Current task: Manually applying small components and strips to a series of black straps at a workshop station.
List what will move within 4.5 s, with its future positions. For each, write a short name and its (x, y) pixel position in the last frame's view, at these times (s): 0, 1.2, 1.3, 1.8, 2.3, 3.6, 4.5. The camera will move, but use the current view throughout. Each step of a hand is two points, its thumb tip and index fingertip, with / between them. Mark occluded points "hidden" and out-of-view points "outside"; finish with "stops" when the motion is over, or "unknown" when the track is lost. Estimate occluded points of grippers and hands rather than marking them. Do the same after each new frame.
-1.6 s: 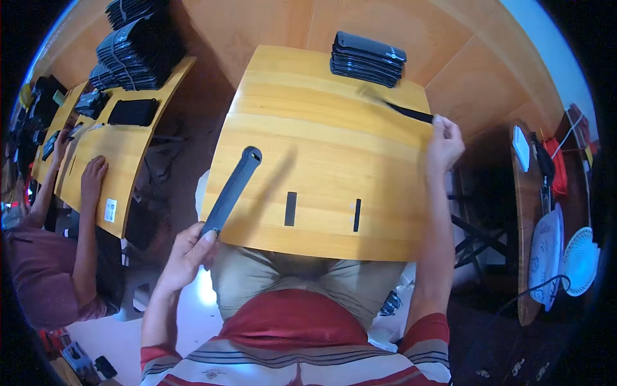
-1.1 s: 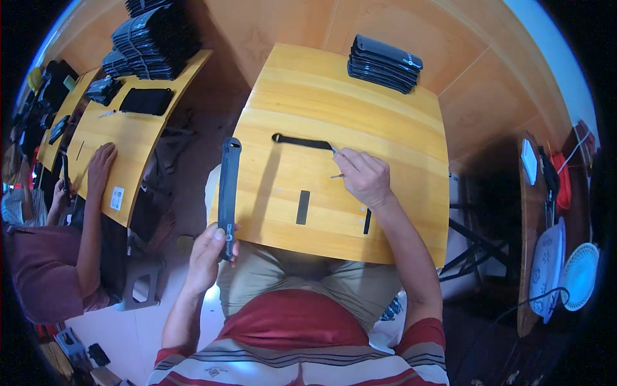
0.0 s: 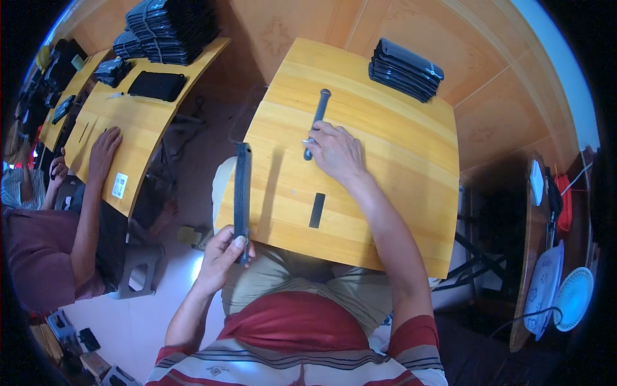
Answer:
stack of black straps: (242, 201) (229, 179) (233, 183) (250, 204) (258, 209) (251, 234) (262, 233)
black strap with logo: (317, 121) (282, 115) stops
small thin metal pick: (308, 142) (292, 193) (295, 211) (309, 239) (317, 243) (311, 237) hidden
left hand: (242, 238)/(251, 235) (270, 218)/(270, 197) (275, 220)/(274, 197) (294, 234)/(291, 210) (302, 239)/(299, 214) (305, 239)/(296, 219) (312, 269)/(310, 253)
right hand: (311, 144)/(315, 140) (305, 199)/(299, 190) (309, 219)/(304, 208) (320, 249)/(317, 236) (327, 253)/(323, 239) (322, 248)/(319, 230) (334, 270)/(323, 262)

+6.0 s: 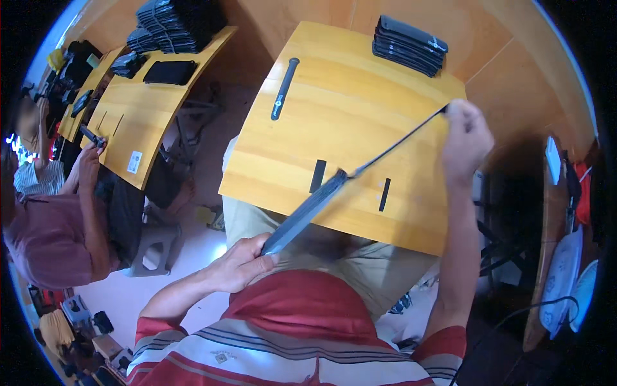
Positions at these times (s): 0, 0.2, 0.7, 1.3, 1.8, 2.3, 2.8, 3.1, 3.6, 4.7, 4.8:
stack of black straps: (304, 214) (247, 214) (236, 199) (232, 204) (229, 193) (223, 180) (226, 185) (226, 186) (224, 198) (237, 190) (236, 189)
black strap with logo: (398, 143) (460, 61) (329, 103) (316, 89) (312, 87) (310, 93) stops
small thin metal pick: hidden hidden (329, 152) (303, 130) (301, 128) (284, 201) (284, 214) (285, 214) (287, 211) hidden hidden
left hand: (273, 259)/(270, 260) (243, 254)/(243, 260) (231, 235)/(253, 235) (254, 241)/(264, 229) (262, 229)/(269, 210) (265, 207)/(266, 185) (269, 208)/(269, 186) (271, 209)/(269, 187) (274, 210)/(268, 190) (282, 213)/(281, 196) (282, 216)/(280, 198)
right hand: (446, 116)/(445, 113) (490, 86)/(490, 86) (337, 142)/(331, 137) (307, 129)/(308, 126) (304, 129)/(306, 121) (295, 208)/(290, 197) (291, 221)/(289, 209) (295, 221)/(291, 209) (302, 222)/(295, 208) stops

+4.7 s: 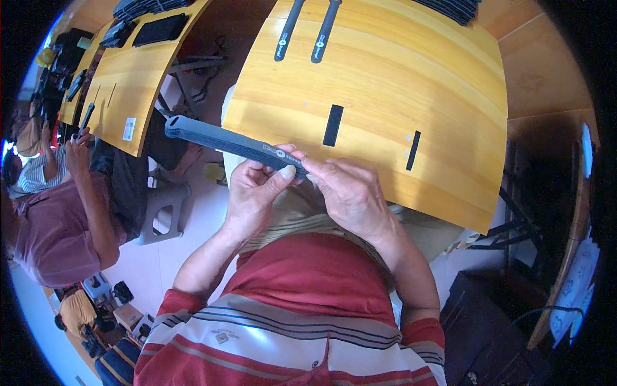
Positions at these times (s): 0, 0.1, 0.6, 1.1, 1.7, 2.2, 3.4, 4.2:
stack of black straps: (236, 145) (235, 144) (253, 154) (256, 144) (288, 159) (324, 186) (246, 159) (236, 137)
black strap with logo: hidden hidden hidden hidden hidden (417, 118) (360, 29) (358, 35)
small thin metal pick: hidden hidden hidden hidden hidden (497, 109) (350, 72) (315, 165)
left hand: (291, 170)/(291, 149) (292, 173)/(289, 151) (292, 220)/(305, 194) (302, 206)/(307, 182) (308, 234)/(316, 222) (291, 240)/(286, 243) (273, 201)/(283, 191) (283, 170)/(286, 142)
right hand: (317, 179)/(306, 163) (318, 180)/(306, 162) (314, 218)/(303, 211) (311, 208)/(308, 197) (333, 187)/(335, 184) (473, 85)/(463, 95) (354, 72)/(353, 63) (325, 179)/(322, 161)

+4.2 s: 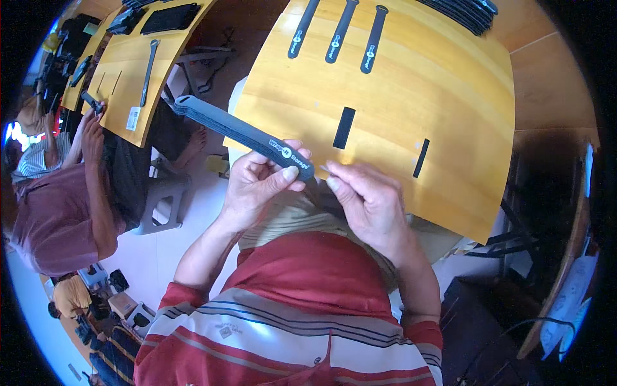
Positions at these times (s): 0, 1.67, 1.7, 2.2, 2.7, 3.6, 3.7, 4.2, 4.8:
stack of black straps: (245, 135) (241, 172) (241, 172) (258, 168) (255, 150) (286, 155) (292, 157) (331, 181) (271, 159)
left hand: (291, 171)/(296, 143) (301, 173)/(291, 153) (302, 173)/(292, 153) (321, 183)/(321, 169) (318, 181)/(315, 163) (318, 227)/(323, 211) (322, 230)/(329, 213) (308, 236)/(315, 224) (252, 207)/(262, 215)
right hand: (334, 183)/(332, 165) (334, 189)/(322, 171) (333, 188)/(322, 170) (342, 183)/(334, 169) (333, 186)/(326, 171) (325, 221)/(322, 214) (327, 222)/(325, 217) (333, 222)/(331, 219) (525, 80)/(526, 76)

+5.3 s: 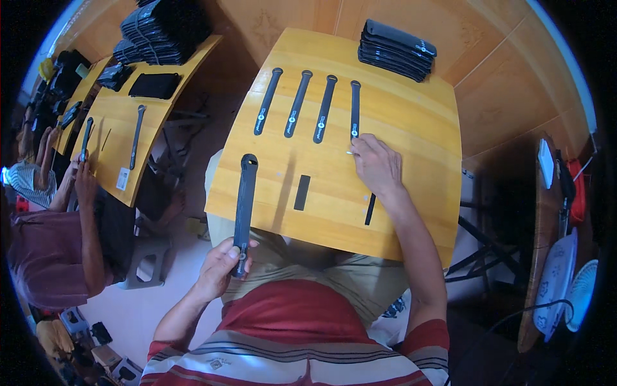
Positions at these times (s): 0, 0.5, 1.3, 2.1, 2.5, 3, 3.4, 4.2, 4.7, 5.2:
stack of black straps: (244, 214) (233, 216) (225, 205) (225, 213) (223, 216) (222, 222) (218, 235) (231, 221) (227, 230) (228, 261)
small thin metal pick: (351, 152) (342, 148) (277, 239) (278, 238) (279, 237) (278, 236) (277, 234) (284, 236) (288, 237) hidden
left hand: (234, 249)/(253, 244) (250, 251)/(258, 241) (255, 223)/(256, 207) (259, 226)/(256, 212) (262, 226)/(257, 213) (264, 226)/(260, 217) (269, 234)/(264, 224) (270, 235)/(273, 225) (283, 249)/(278, 236) (281, 286)/(280, 270)
right hand: (356, 150)/(357, 145) (347, 149)/(347, 143) (293, 247)/(285, 235) (290, 246)/(284, 235) (292, 245)/(284, 233) (295, 249)/(285, 232) (294, 254)/(287, 234) (301, 249)/(289, 236) (300, 252)/(287, 241) (305, 281)/(293, 271)

